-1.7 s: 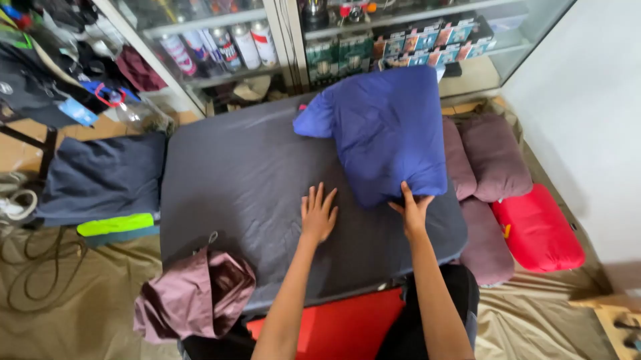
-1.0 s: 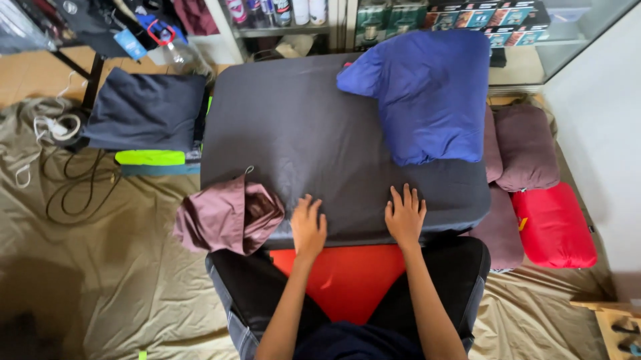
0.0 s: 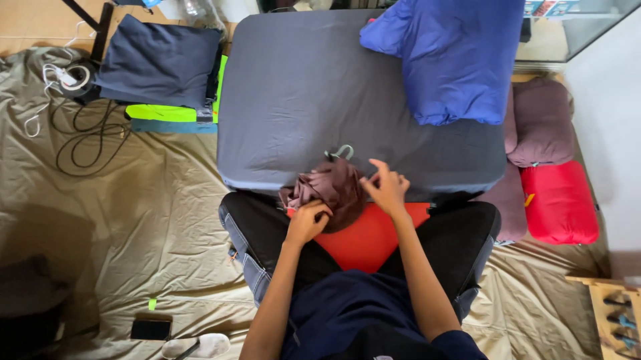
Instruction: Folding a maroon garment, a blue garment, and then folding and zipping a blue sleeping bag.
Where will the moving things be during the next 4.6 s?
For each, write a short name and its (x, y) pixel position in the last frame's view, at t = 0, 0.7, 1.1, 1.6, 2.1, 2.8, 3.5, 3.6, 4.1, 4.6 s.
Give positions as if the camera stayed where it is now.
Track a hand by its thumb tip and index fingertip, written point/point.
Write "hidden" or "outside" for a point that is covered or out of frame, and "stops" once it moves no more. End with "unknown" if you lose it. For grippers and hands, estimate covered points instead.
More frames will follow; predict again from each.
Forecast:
maroon drawstring pouch: (327, 194) (345, 208) (341, 212) (351, 157) (364, 201) (344, 79) (354, 165) (352, 118) (333, 107) (341, 145)
left hand: (327, 215)/(331, 214) (306, 211)/(316, 198) (300, 203)/(304, 194) (293, 101)/(303, 90) (309, 237)/(307, 236) (285, 130)/(289, 133) (289, 124)/(298, 142) (278, 77)/(289, 78) (286, 159)/(292, 154) (307, 209)/(303, 198)
right hand: (364, 180)/(371, 162) (375, 181)/(379, 180) (387, 204)/(386, 190) (406, 122)/(411, 106) (400, 231)/(383, 225) (434, 123)/(435, 97) (424, 144)/(415, 136) (430, 73)/(421, 74) (401, 148)/(391, 144) (407, 190)/(398, 187)

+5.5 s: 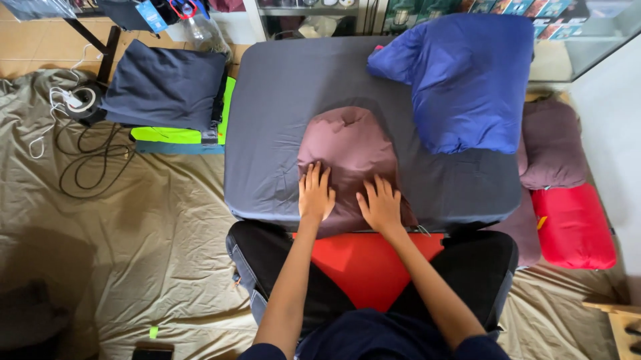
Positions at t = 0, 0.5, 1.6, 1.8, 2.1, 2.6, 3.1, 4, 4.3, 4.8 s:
maroon drawstring pouch: (350, 168) (352, 172) (347, 171) (347, 171) (346, 170) (350, 171) (353, 170) (364, 173) (360, 174) (339, 195)
left hand: (331, 189)/(329, 170) (333, 190)/(330, 167) (327, 153)/(320, 140) (327, 153)/(321, 139) (328, 153)/(321, 139) (326, 151)/(319, 133) (312, 149)/(307, 135) (301, 189)/(311, 180) (298, 193)/(299, 190) (277, 209)/(281, 212)
right hand: (358, 195)/(365, 181) (349, 163)/(359, 152) (352, 159)/(376, 131) (338, 143)/(338, 123) (339, 141)/(339, 123) (343, 141)/(342, 126) (395, 189)/(406, 175) (370, 228)/(360, 202) (398, 225)/(384, 206) (395, 214)/(396, 208)

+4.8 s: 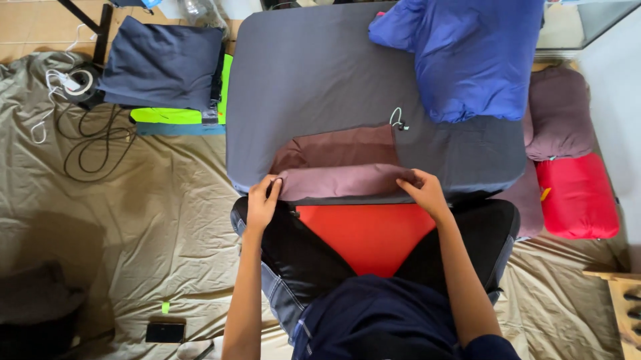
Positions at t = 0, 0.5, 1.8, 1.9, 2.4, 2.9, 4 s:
maroon drawstring pouch: (340, 164) (338, 154) (334, 157) (335, 157) (340, 165) (345, 136) (343, 136)
left hand: (279, 179)/(283, 182) (272, 162)/(272, 168) (311, 160)/(301, 144) (305, 158)/(296, 141) (290, 158)/(287, 155) (334, 178)/(325, 170) (335, 185)/(335, 185)
right hand: (396, 182)/(397, 176) (397, 134)/(397, 134) (356, 150)/(356, 132) (362, 146)/(366, 127) (384, 144)/(389, 132) (352, 120)/(350, 108) (374, 182)/(373, 180)

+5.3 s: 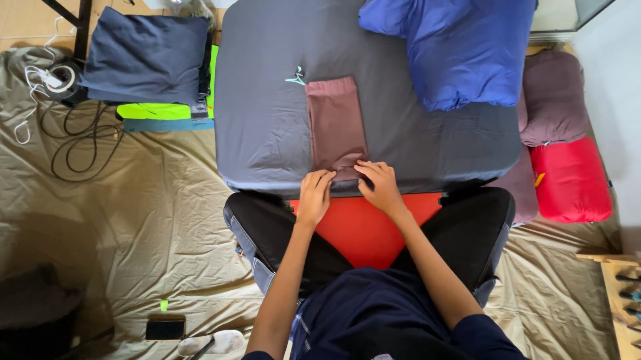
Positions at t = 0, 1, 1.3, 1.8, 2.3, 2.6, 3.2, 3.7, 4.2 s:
maroon drawstring pouch: (337, 130) (337, 135) (338, 136) (338, 136) (341, 141) (343, 142) (343, 138) (338, 141) (338, 141)
left hand: (328, 181)/(334, 174) (323, 170)/(324, 172) (325, 169)/(323, 171) (327, 171)/(322, 168) (325, 191)/(333, 179) (325, 186)/(332, 179) (325, 172)/(320, 173) (326, 169)/(319, 170) (332, 185)/(330, 171)
right hand: (361, 181)/(353, 167) (358, 163)/(364, 168) (358, 163)/(365, 166) (361, 164)/(359, 166) (367, 190)/(358, 173) (369, 185)/(360, 177) (363, 169)/(361, 162) (365, 166)/(361, 161) (356, 185)/(351, 165)

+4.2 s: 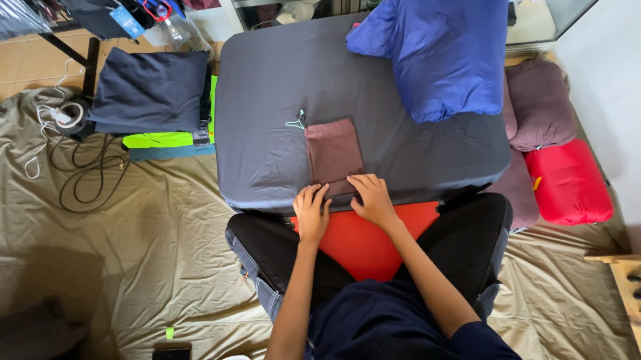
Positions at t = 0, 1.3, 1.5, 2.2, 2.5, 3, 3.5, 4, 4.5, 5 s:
maroon drawstring pouch: (334, 157) (337, 164) (337, 164) (337, 164) (340, 170) (338, 168) (339, 170) (340, 170) (342, 179) (340, 178)
left hand: (330, 199)/(328, 186) (321, 191)/(315, 188) (320, 190)/(313, 188) (328, 202)/(327, 189) (325, 201)/(323, 194) (326, 191)/(323, 193) (325, 186)/(318, 190) (333, 196)/(336, 186) (326, 203)/(331, 194) (325, 188)/(323, 189)
right hand: (354, 198)/(347, 179) (358, 179)/(358, 178) (360, 181)/(359, 180) (356, 195)/(352, 187) (363, 198)/(356, 188) (358, 186)/(359, 182) (359, 178)/(361, 174) (358, 187)/(351, 185) (362, 197)/(357, 191) (360, 183)/(361, 179)

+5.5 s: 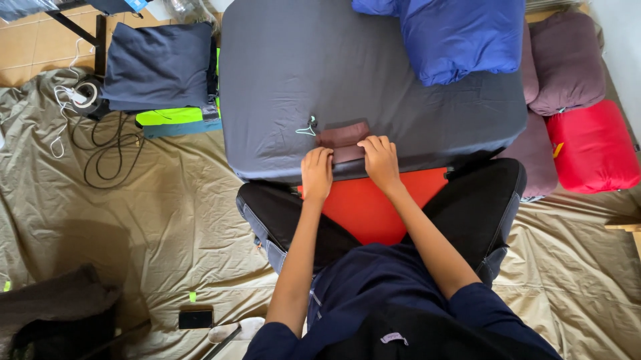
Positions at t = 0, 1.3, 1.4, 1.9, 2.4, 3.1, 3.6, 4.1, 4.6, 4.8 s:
maroon drawstring pouch: (344, 142) (347, 146) (349, 148) (356, 152) (314, 116) (304, 129) (285, 135) (301, 131) (303, 133) (318, 135)
left hand: (331, 156)/(332, 152) (334, 147)/(335, 138) (346, 159)/(351, 141) (351, 161)/(350, 150) (315, 103)/(320, 97) (308, 112)/(308, 114) (277, 120)/(284, 121) (311, 115)/(304, 118) (308, 119)/(301, 113) (321, 128)/(310, 114)
right hand: (367, 149)/(360, 146) (364, 144)/(368, 141) (364, 143)/(368, 141) (364, 140)/(367, 136) (372, 123)/(366, 113) (360, 135)/(360, 127) (409, 118)/(409, 103) (369, 177)/(365, 181) (402, 141)/(397, 155) (408, 126)/(396, 135)

